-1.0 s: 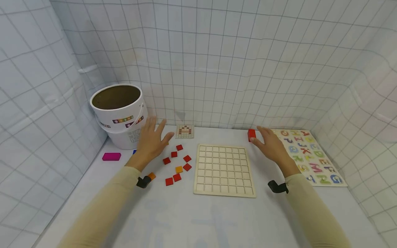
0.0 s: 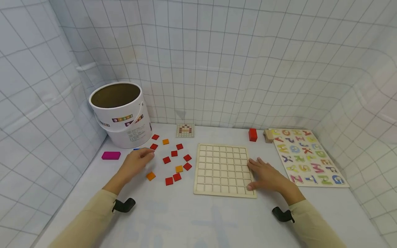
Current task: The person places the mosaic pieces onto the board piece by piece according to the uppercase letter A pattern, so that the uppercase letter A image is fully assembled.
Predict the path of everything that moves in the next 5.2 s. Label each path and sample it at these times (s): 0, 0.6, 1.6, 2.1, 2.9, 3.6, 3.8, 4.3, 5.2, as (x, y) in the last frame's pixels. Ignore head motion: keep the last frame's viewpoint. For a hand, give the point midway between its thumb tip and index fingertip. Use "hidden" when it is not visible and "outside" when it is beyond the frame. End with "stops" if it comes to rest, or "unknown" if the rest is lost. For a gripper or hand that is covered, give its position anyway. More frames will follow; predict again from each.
red square mosaic tile: (154, 147) (155, 146) (154, 145) (179, 145) (219, 146) (223, 149) stops
left hand: (148, 152) (149, 144) (150, 149) (160, 142) (213, 146) (215, 145) (205, 139) (152, 134) (154, 142)

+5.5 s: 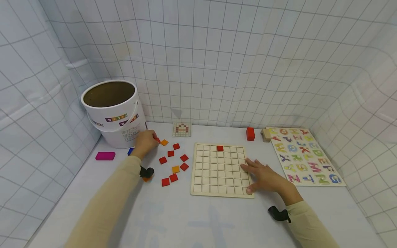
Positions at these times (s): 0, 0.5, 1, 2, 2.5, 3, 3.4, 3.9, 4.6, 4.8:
red square mosaic tile: (158, 140) (161, 134) (194, 141) (214, 154) stops
red square mosaic tile: (176, 146) (176, 146) (176, 146) (176, 146) (176, 146) (176, 146) (177, 146) (176, 145) (188, 136) (199, 142)
left hand: (150, 142) (157, 135) (188, 142) (207, 153) (188, 144) (167, 140) (171, 144) (172, 146) (185, 137) (194, 143)

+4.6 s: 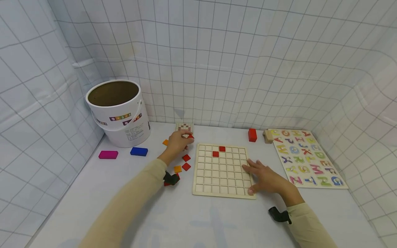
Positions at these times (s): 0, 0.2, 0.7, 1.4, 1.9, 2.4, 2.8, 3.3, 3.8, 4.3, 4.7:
red square mosaic tile: (190, 136) (201, 143) (207, 156) (209, 160) stops
red square mosaic tile: (173, 153) (173, 153) (173, 153) (173, 153) (173, 153) (174, 153) (173, 152) (185, 147) (224, 152) (230, 155) (230, 155)
left hand: (187, 137) (196, 143) (202, 157) (200, 157) (168, 146) (168, 153) (169, 153) (182, 149) (217, 153) (223, 155) (222, 152)

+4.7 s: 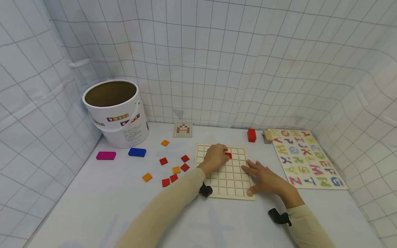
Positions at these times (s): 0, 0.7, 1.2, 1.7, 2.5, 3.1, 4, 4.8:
red square mosaic tile: (163, 161) (163, 161) (164, 161) (164, 161) (165, 154) (220, 160) (236, 162) (236, 162)
left hand: (221, 153) (161, 142) (158, 162) (158, 162) (164, 155) (214, 161) (229, 161) (177, 155)

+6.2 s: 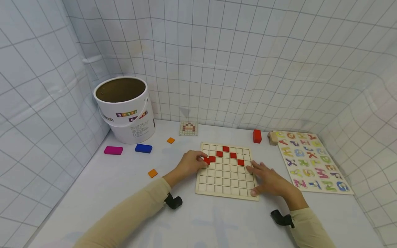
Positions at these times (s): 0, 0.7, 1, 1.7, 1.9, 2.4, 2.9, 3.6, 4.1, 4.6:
red square mosaic tile: (170, 178) (170, 178) (170, 178) (172, 177) (172, 177) (177, 174) (199, 169) (212, 172) stops
left hand: (201, 161) (204, 165) (201, 163) (168, 176) (168, 178) (173, 176) (193, 171) (204, 171) (175, 166) (173, 176)

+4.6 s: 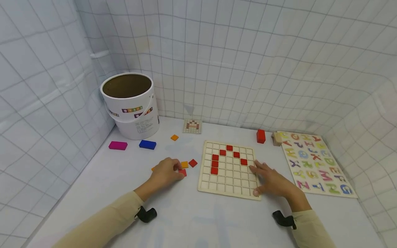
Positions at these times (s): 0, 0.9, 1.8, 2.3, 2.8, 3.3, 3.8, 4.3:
red square mosaic tile: (182, 172) (235, 167) (245, 168) stops
red square mosaic tile: (193, 163) (193, 163) (193, 163) (193, 162) (194, 162) (193, 162) (197, 156) (238, 170)
left hand: (176, 174) (227, 166) (238, 167) (204, 155) (187, 162) (189, 163) (193, 158) (232, 169)

